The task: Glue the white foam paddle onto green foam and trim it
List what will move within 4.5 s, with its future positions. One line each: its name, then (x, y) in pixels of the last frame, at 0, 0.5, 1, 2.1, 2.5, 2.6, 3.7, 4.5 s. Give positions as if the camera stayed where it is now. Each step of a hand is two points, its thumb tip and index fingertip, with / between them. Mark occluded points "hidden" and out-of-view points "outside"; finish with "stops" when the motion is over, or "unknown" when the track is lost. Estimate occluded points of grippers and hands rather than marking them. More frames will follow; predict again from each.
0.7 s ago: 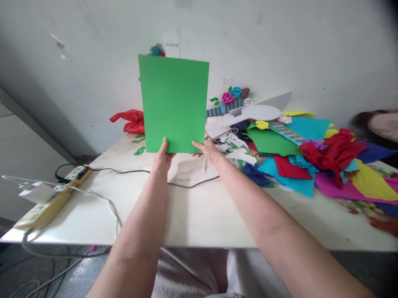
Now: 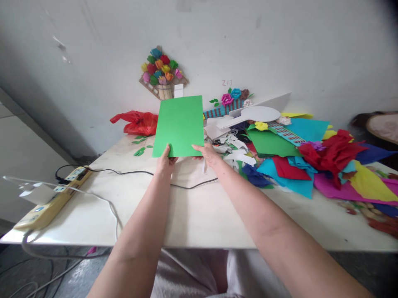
green foam sheet: (180, 127) (192, 124) (183, 120) (182, 144) (183, 147) (184, 147) (194, 137) (193, 151)
white foam paddle: (179, 90) (195, 94) hidden (180, 124) (182, 131) (183, 131) (191, 131) (189, 148)
left hand: (169, 144)/(168, 144) (189, 154)/(185, 137) (178, 147)/(180, 135) (177, 142)/(176, 136) (178, 146)/(176, 142) (178, 146)/(176, 142) (186, 149)/(185, 144) (171, 148)/(174, 145)
right hand: (191, 144)/(190, 144) (197, 141)/(198, 143) (191, 130)/(186, 142) (196, 136)/(198, 135) (199, 137)/(198, 136) (200, 137)/(198, 135) (208, 134)/(210, 126) (209, 146)/(204, 135)

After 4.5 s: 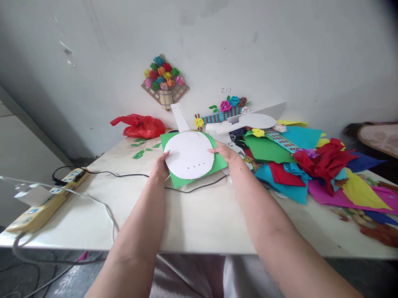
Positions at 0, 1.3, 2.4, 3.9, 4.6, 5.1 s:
green foam sheet: (192, 156) (189, 146) (172, 139) (171, 152) stops
white foam paddle: (188, 152) (188, 153) (174, 143) (169, 146) stops
white hot glue gun: hidden hidden hidden (210, 150) (220, 126) (213, 138)
left hand: (171, 152)/(173, 149) (173, 153)/(174, 149) (167, 154)/(164, 147) (164, 155)/(159, 148) stops
right hand: (208, 151)/(203, 140) (207, 147)/(204, 138) (206, 151)/(200, 138) (214, 153)/(215, 147) (214, 138)/(214, 133) (207, 139)/(208, 139)

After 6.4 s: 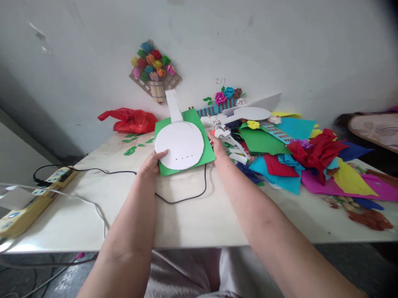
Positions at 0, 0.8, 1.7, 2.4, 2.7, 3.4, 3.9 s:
green foam sheet: (183, 142) (177, 151) stops
white foam paddle: (178, 143) (174, 154) stops
white hot glue gun: (220, 132) (202, 137) stops
left hand: (168, 152)/(168, 146) (165, 157)/(159, 154) (162, 156)/(155, 151) (164, 157)/(166, 156) (163, 160)/(167, 154) (166, 156)/(169, 151) (179, 166)/(171, 150)
right hand: (207, 134)/(208, 132) (196, 147)/(197, 144) stops

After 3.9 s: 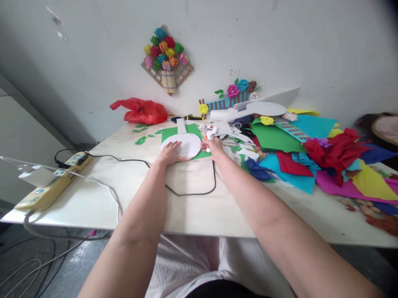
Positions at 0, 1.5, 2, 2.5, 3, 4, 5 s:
right hand: (202, 140)/(204, 138) (211, 136)/(214, 135) (210, 139)/(215, 140) (210, 139)/(215, 143) (210, 140)/(214, 143) (210, 141)/(214, 143) (208, 142)/(211, 144)

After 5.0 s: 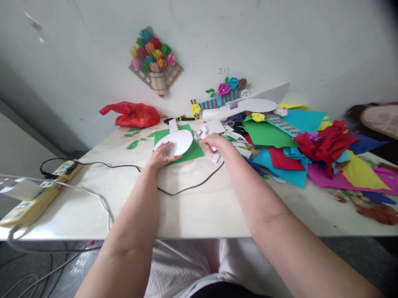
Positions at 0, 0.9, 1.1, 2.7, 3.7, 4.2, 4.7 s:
white hot glue gun: (203, 134) (202, 138) (203, 137) hidden (189, 145) (190, 144) (197, 143)
left hand: (180, 156)/(174, 144) (178, 155)/(173, 143) (178, 155)/(173, 143) (178, 154)/(172, 142) (174, 150)/(168, 139) (174, 150)/(168, 139) unknown

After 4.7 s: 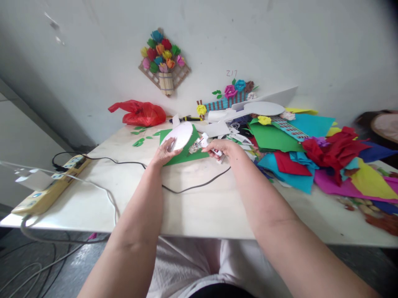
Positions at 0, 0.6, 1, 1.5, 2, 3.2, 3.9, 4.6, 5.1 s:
white foam paddle: (178, 138) (179, 140) (180, 143) stops
white hot glue gun: (202, 143) (213, 135) (217, 130) (215, 128) (213, 126) hidden (212, 129) stops
right hand: (202, 153)/(209, 152) (212, 145)/(216, 145) (213, 140)/(215, 138) (212, 137)/(213, 136) (207, 134)/(207, 135) unknown

